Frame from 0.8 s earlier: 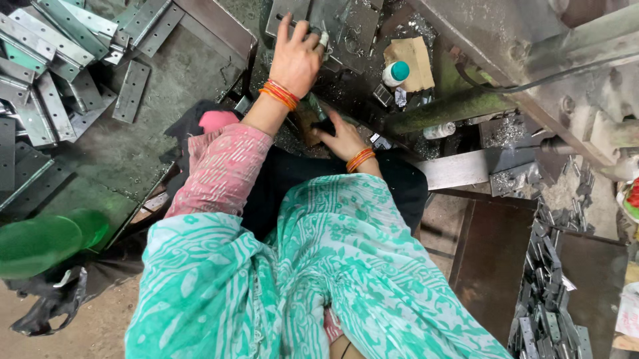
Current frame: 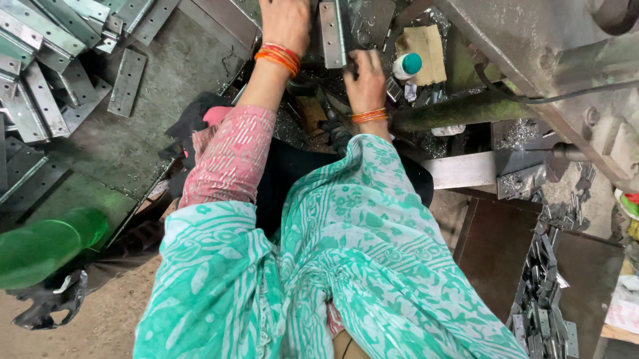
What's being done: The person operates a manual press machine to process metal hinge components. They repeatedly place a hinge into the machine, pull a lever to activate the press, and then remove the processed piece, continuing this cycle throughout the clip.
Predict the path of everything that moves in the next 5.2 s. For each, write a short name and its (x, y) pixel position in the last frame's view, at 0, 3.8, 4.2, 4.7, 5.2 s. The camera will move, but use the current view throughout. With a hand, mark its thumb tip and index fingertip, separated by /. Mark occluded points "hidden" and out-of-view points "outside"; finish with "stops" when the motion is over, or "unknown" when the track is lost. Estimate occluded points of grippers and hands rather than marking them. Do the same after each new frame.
bent metal press lever with black grip: (327, 110) (318, 85) (321, 87) (316, 87) (320, 101)
steel hinge with holes: hidden hidden hidden (176, 52) (319, 23)
left hand: (300, 22)/(310, 2) (142, 69)/(131, 59) (165, 90)/(153, 77) (172, 56)/(140, 27) (312, 25)/outside
right hand: (349, 70)/(354, 52) (339, 119)/(342, 101) (339, 120)/(342, 104) (331, 123)/(334, 105) (322, 129)/(328, 108)

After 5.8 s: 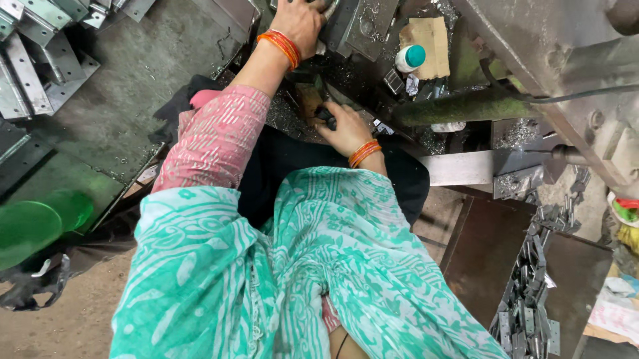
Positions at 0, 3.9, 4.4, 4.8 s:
bent metal press lever with black grip: (321, 95) (324, 96) (316, 114) (323, 98)
right hand: (319, 129)/(327, 106) (325, 125)/(331, 104) (305, 145)/(314, 126) (320, 129)/(326, 108)

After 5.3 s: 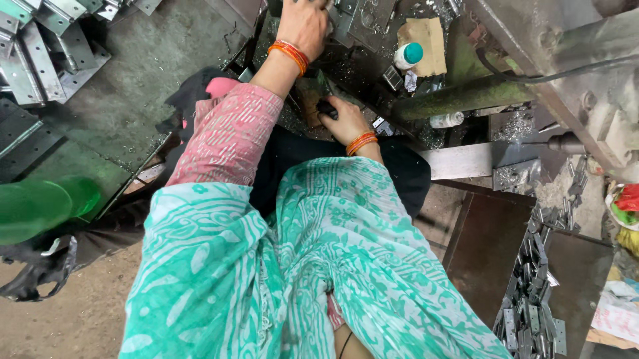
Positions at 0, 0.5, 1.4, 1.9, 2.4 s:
steel hinge with holes: (336, 15) (345, 10) (341, 12) (375, 29) (330, 19)
left hand: (321, 26)/(320, 20) (338, 27)/(326, 9) (324, 34)/(332, 19) (355, 12)/(349, 6) (325, 53)/(322, 26)
right hand: (321, 117)/(326, 100) (319, 121)/(326, 101) (329, 100)/(337, 82) (380, 47)/(392, 37) (336, 67)/(334, 41)

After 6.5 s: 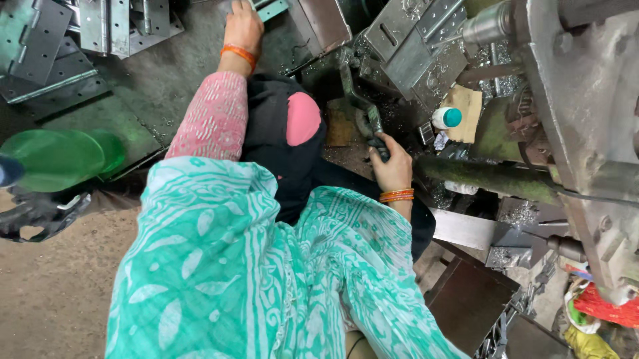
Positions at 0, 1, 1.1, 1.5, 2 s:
bent metal press lever with black grip: (363, 105) (356, 113) (353, 118) (355, 120) (349, 128)
right hand: (371, 149)/(379, 133) (349, 139)/(360, 124) (348, 140)/(359, 125) (344, 143)/(357, 128) (335, 162)/(348, 144)

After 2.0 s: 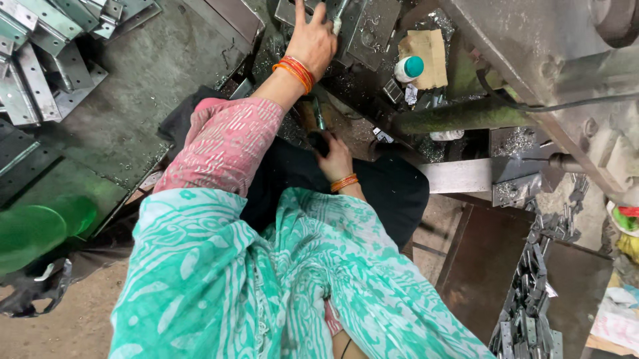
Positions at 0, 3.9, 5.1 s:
bent metal press lever with black grip: (318, 112) (322, 102) (321, 99)
right hand: (314, 149)/(322, 128) (322, 135)/(329, 113) (322, 129)/(327, 109)

